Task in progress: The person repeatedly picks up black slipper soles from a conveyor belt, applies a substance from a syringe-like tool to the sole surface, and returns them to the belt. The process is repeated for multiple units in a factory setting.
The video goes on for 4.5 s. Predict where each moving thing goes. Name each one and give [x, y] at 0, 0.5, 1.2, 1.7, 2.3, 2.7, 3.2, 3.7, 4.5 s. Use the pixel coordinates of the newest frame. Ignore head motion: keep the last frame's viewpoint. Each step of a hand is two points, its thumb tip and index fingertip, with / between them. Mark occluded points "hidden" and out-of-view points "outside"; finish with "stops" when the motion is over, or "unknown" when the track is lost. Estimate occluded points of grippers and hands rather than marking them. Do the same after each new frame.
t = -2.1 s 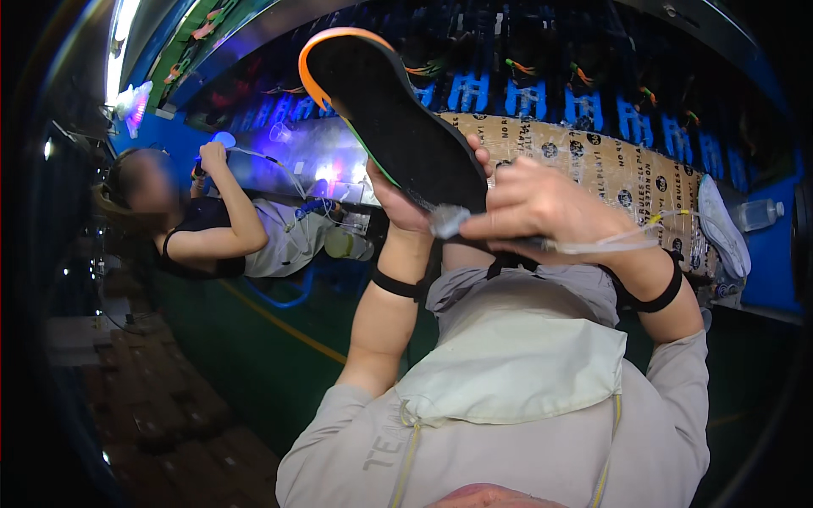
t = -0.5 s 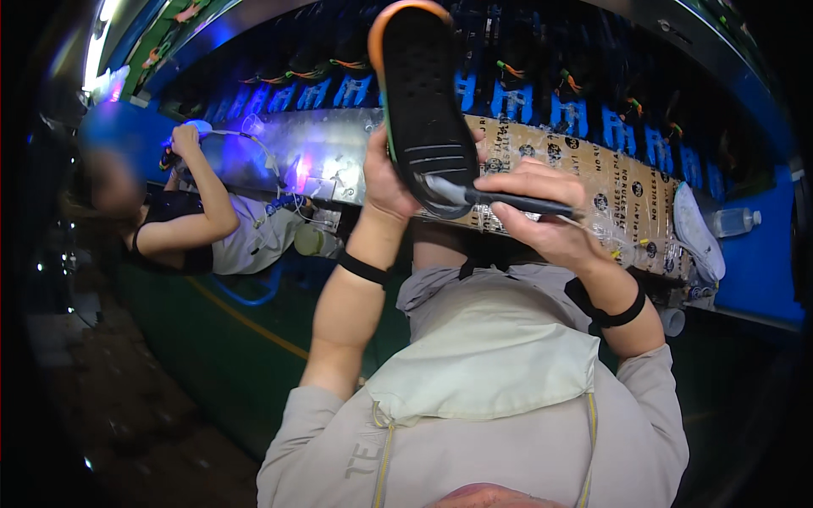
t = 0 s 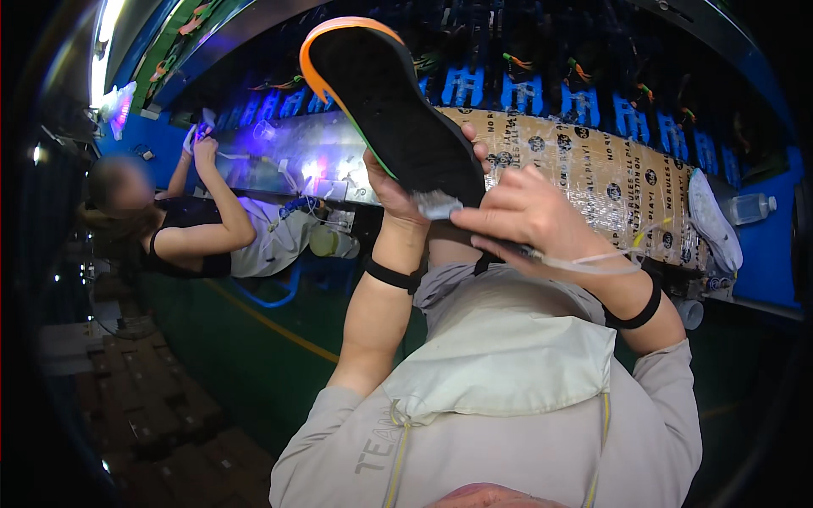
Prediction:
black sole with orange and green trim: [396, 117] [491, 107] [503, 152] [479, 148] [490, 164] [479, 166] [493, 185] [459, 156] [446, 153]
black glue brush with tube: [489, 229] [521, 224] [551, 208] [572, 175] [549, 184] [519, 243] [552, 143] [559, 177] [576, 168]
left hand: [354, 150]/[438, 111] [425, 117]/[479, 114] [469, 122]/[496, 134] [435, 129]/[470, 132] [447, 155]/[497, 155] [439, 161]/[485, 157] [455, 179]/[512, 190] [442, 174]/[460, 149] [407, 172]/[448, 155]
right hand: [477, 241]/[462, 221] [505, 247]/[486, 225] [550, 220]/[524, 199] [564, 185]/[548, 160] [529, 191]/[519, 169] [510, 260]/[487, 242] [535, 152]/[530, 140] [551, 182]/[545, 169] [570, 171]/[569, 155]

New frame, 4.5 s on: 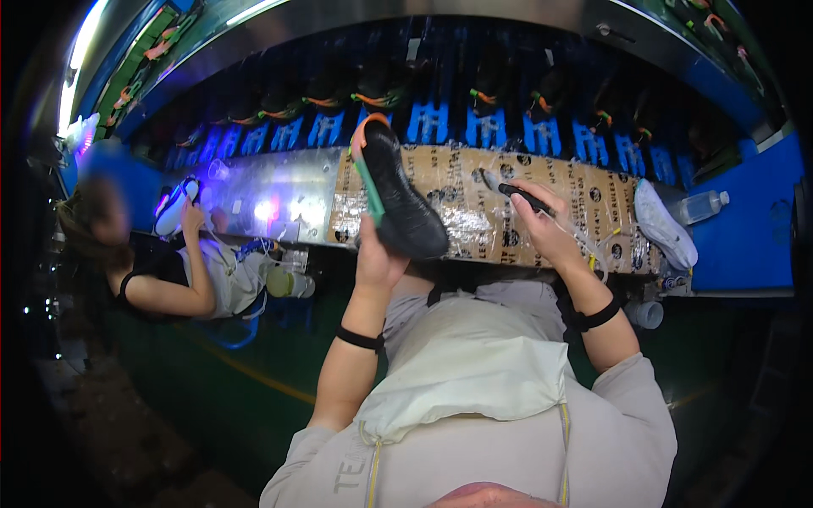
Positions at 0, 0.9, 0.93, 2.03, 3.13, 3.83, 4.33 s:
black sole with orange and green trim: [396, 190] outside stops
black glue brush with tube: [521, 194] [535, 187] [534, 187] [521, 183] [502, 166] [495, 164] [493, 164]
left hand: [360, 210]/[398, 192] [583, 14]/[563, 5] [578, 17]/[561, 4] [432, 221]/[436, 188] [380, 373]/[375, 368] [387, 377]/[382, 371] [394, 385]/[389, 378]
right hand: [515, 198]/[514, 183] [530, 188]/[530, 172] [530, 188]/[530, 172] [517, 187]/[517, 167] [497, 170]/[497, 146] [490, 170]/[490, 149] [489, 172]/[488, 150]

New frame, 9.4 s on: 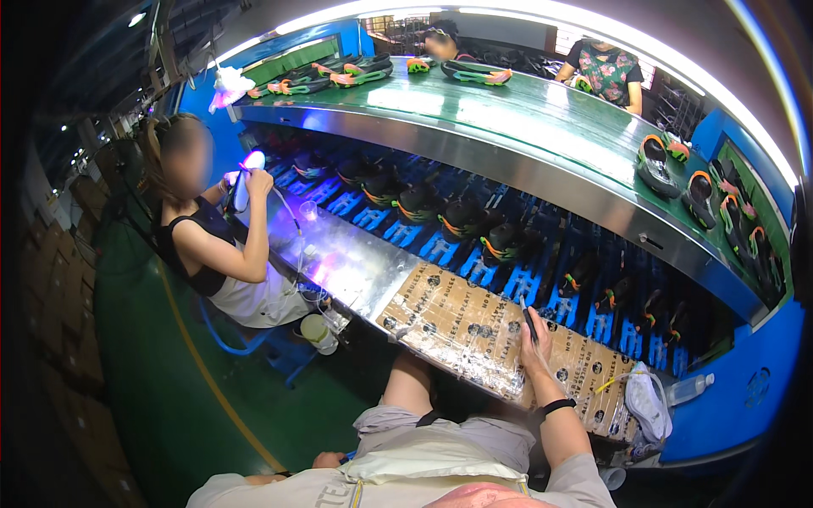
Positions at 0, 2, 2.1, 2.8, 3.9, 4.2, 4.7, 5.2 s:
black sole with orange and green trim: [300, 85] [300, 85] [300, 85] [300, 85] [352, 79] [355, 76] [386, 100] [407, 149]

